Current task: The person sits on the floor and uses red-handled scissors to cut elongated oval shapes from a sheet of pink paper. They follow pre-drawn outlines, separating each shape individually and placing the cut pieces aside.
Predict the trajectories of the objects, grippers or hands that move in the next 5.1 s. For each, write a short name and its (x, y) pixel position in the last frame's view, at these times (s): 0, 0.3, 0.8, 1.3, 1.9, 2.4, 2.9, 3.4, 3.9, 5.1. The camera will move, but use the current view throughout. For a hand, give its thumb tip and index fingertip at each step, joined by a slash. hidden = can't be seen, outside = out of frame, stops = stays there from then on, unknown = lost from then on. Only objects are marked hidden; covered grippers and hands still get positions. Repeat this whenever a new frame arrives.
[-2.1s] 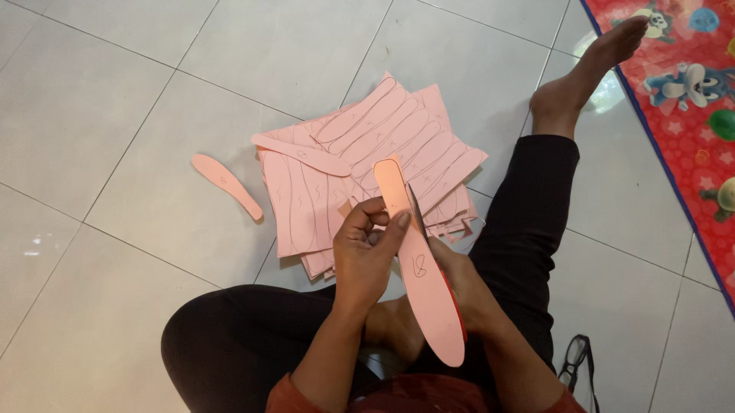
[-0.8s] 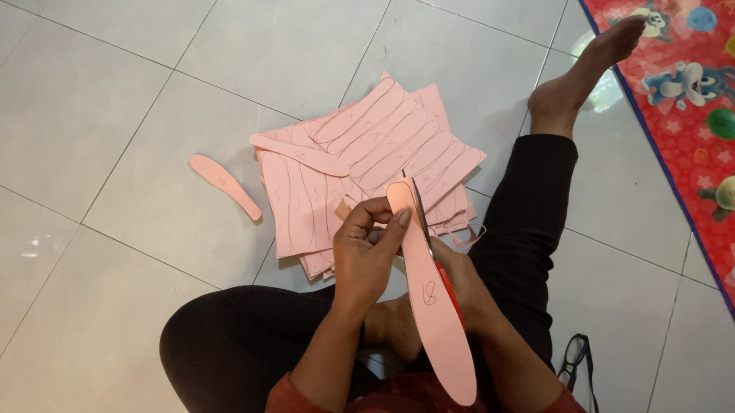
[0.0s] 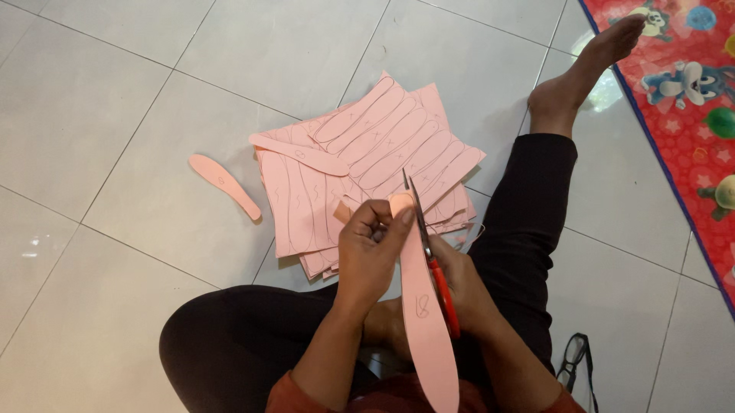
pink paper oval cutout: (423, 303) (424, 311) (405, 312) (396, 314) (358, 314) (335, 247) (331, 247) (315, 223) (311, 213) (311, 165)
left hand: (409, 211)/(406, 221) (413, 220)/(411, 224) (409, 222)/(409, 224) (413, 229)/(413, 228) (404, 243)/(406, 238) (405, 211)/(403, 193) (409, 215)/(408, 206) (397, 209)/(399, 203) (406, 213)/(401, 202) (391, 213)/(365, 177)
right hand: (410, 275)/(416, 259) (418, 266)/(410, 234) (423, 273)/(412, 260) (423, 275)/(408, 238) (434, 281)/(428, 276) (419, 259)/(413, 260) (432, 252)/(406, 248) (430, 260)/(417, 271) (423, 263)/(406, 245) (421, 271)/(425, 277)

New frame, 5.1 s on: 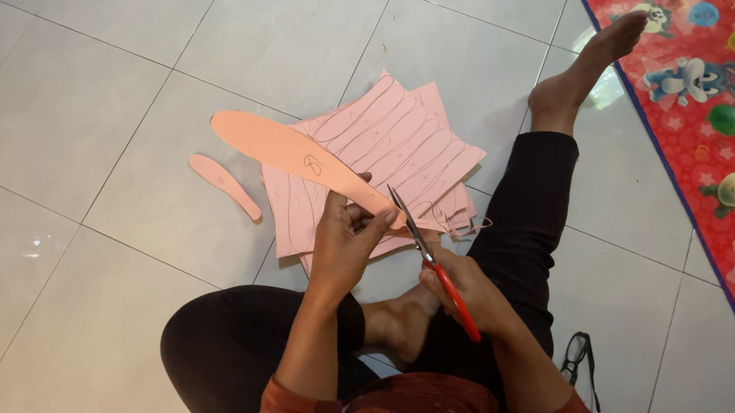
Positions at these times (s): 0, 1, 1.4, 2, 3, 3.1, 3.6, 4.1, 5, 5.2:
red-handled scissors: (425, 252) (433, 237) (427, 239) (413, 241) (424, 228) (427, 232) (428, 236) (473, 217) (424, 257) (423, 258)
pink paper oval cutout: (310, 164) (270, 124) (307, 134) (313, 162) (244, 203) stops
pink paper oval cutout: (299, 153) (299, 153) (299, 153) (287, 170) (233, 167) stops
pink paper strip with oval outline: (423, 225) (423, 225) (423, 225) (423, 225) (378, 200) (381, 197) (375, 222) (387, 204) stops
left hand: (392, 212)/(365, 176) (345, 162)/(329, 146) (346, 153)/(306, 142) (347, 187)/(327, 165) (377, 191)/(383, 180) (384, 195)/(388, 184) (365, 196)/(364, 181) (389, 213)/(386, 190) (388, 219)/(386, 196) (389, 221)/(385, 194)
right hand: (421, 270)/(425, 276) (424, 249)/(432, 267) (420, 251)/(430, 269) (405, 252)/(418, 262) (406, 250)/(419, 245) (407, 252)/(417, 248) (424, 258)/(415, 257) (478, 226)/(445, 238) (433, 283)/(409, 248) (432, 284)/(405, 245)

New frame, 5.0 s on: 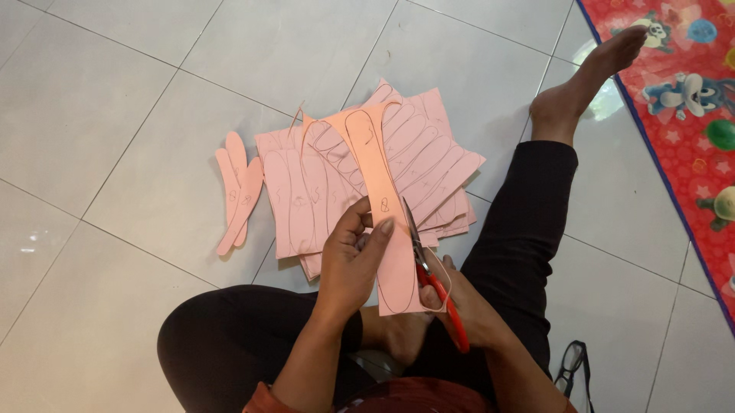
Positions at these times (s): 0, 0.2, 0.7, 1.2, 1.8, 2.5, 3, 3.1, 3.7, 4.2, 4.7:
pink paper strip with oval outline: (385, 208) (385, 209) (385, 208) (386, 205) (388, 210) (403, 220) (395, 230) (394, 234) (408, 252) (410, 251) (415, 276)
left hand: (388, 224)/(387, 200) (389, 225)/(386, 198) (391, 223)/(388, 199) (390, 223)/(387, 198) (389, 222)/(381, 195) (404, 231)/(396, 203) (387, 210)/(383, 191) (389, 212)/(382, 193) (404, 229)/(399, 206) (401, 223)/(394, 202) (405, 225)/(401, 214)
right hand: (431, 289)/(408, 253) (431, 289)/(404, 250) (429, 289)/(404, 252) (427, 284)/(411, 287) (421, 287)/(408, 273) (424, 274)/(409, 259) (418, 282)/(416, 280) (415, 283)/(412, 278) (418, 274)/(411, 252) (418, 279)/(414, 257) (410, 282)/(406, 246)

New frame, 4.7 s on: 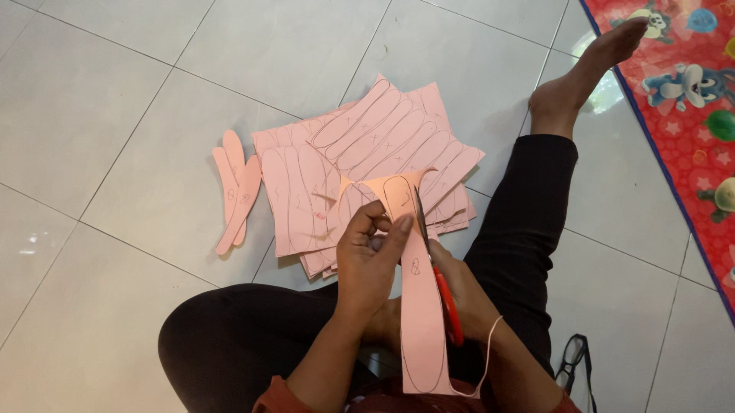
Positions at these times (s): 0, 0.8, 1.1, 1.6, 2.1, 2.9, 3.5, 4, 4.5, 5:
red-handled scissors: (432, 258) (433, 256) (429, 257) (433, 253) (429, 250) (431, 254) (434, 251) (444, 257) (437, 237) (435, 237)
pink paper strip with oval outline: (416, 272) (418, 269) (415, 284) (421, 294) (410, 297) (394, 300) (387, 303) (377, 302) (353, 241) (351, 245)
left hand: (405, 221)/(400, 210) (403, 215)/(401, 203) (400, 208)/(394, 219) (408, 221)/(400, 227) (407, 223)/(400, 227) (405, 228)/(403, 229) (411, 234)/(410, 234) (405, 235)/(410, 230) (411, 211)/(408, 187) (411, 214)/(409, 192)
right hand: (411, 278)/(406, 242) (417, 279)/(413, 248) (414, 280)/(411, 245) (419, 269)/(409, 241) (421, 267)/(406, 231) (428, 276)/(411, 255) (435, 268)/(423, 271) (447, 273)/(443, 283) (430, 250)/(410, 247) (428, 247)/(411, 252)

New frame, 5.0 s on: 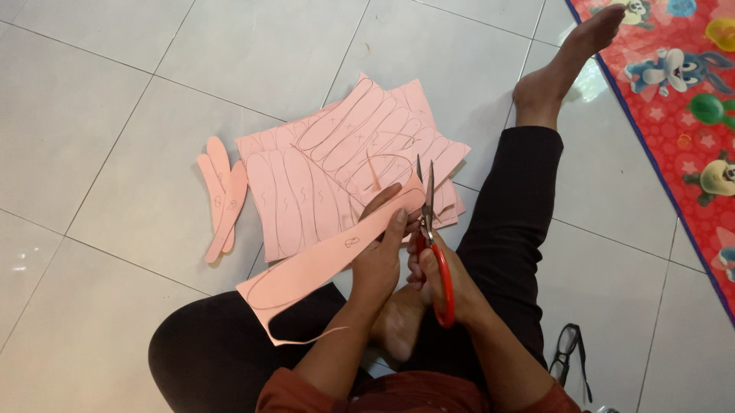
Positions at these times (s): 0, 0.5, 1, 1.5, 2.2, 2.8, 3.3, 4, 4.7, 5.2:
red-handled scissors: (427, 233) (425, 238) (421, 243) (420, 241) (416, 249) stops
pink paper strip with oval outline: (343, 245) (331, 233) (315, 208) (320, 201) (316, 179) (335, 142) (362, 139) (359, 137) (369, 160) (373, 164)
left hand: (402, 212)/(399, 189) (392, 210)/(394, 189) (381, 203)/(380, 185) (401, 212)/(396, 197) (388, 217)/(376, 187) (379, 199)/(354, 176) (391, 211)/(365, 175) (384, 201)/(363, 171) (383, 210)/(375, 189) (390, 211)/(381, 190)
right hand: (421, 244)/(405, 250) (426, 250)/(411, 261) (422, 256)/(416, 273) (418, 255)/(403, 255) (418, 270)/(417, 271) (407, 269)/(414, 272) (411, 270)/(409, 269) (409, 266)/(417, 269) (409, 269)/(412, 272) (410, 262)/(411, 266)

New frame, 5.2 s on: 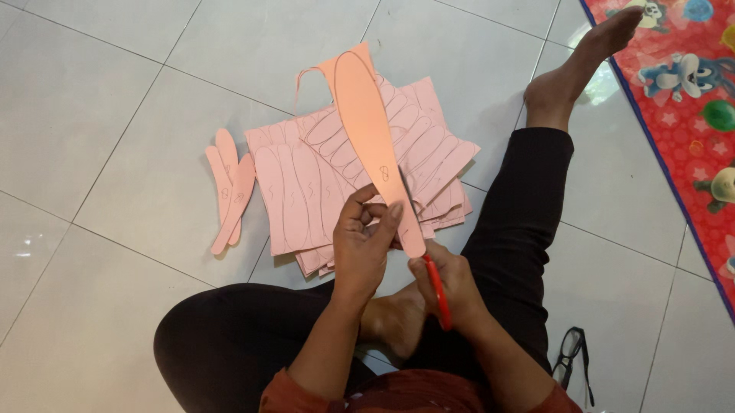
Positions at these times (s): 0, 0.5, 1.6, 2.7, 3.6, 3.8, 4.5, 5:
pink paper strip with oval outline: (380, 161) (366, 198) (404, 255) (404, 273) (397, 275) (395, 277) (389, 289) (385, 295)
left hand: (396, 208)/(387, 187) (354, 178)/(357, 170) (398, 213)/(393, 191) (397, 213)/(393, 195) (394, 210)/(392, 190) (393, 213)/(392, 191) (403, 228)/(402, 206) (407, 235)/(405, 211)
right hand: (413, 260)/(414, 264) (422, 275)/(418, 270) (406, 273)/(409, 261) (417, 270)/(404, 244) (416, 266)/(409, 253) (415, 268)/(406, 250) (422, 266)/(410, 249) (425, 267)/(414, 250)

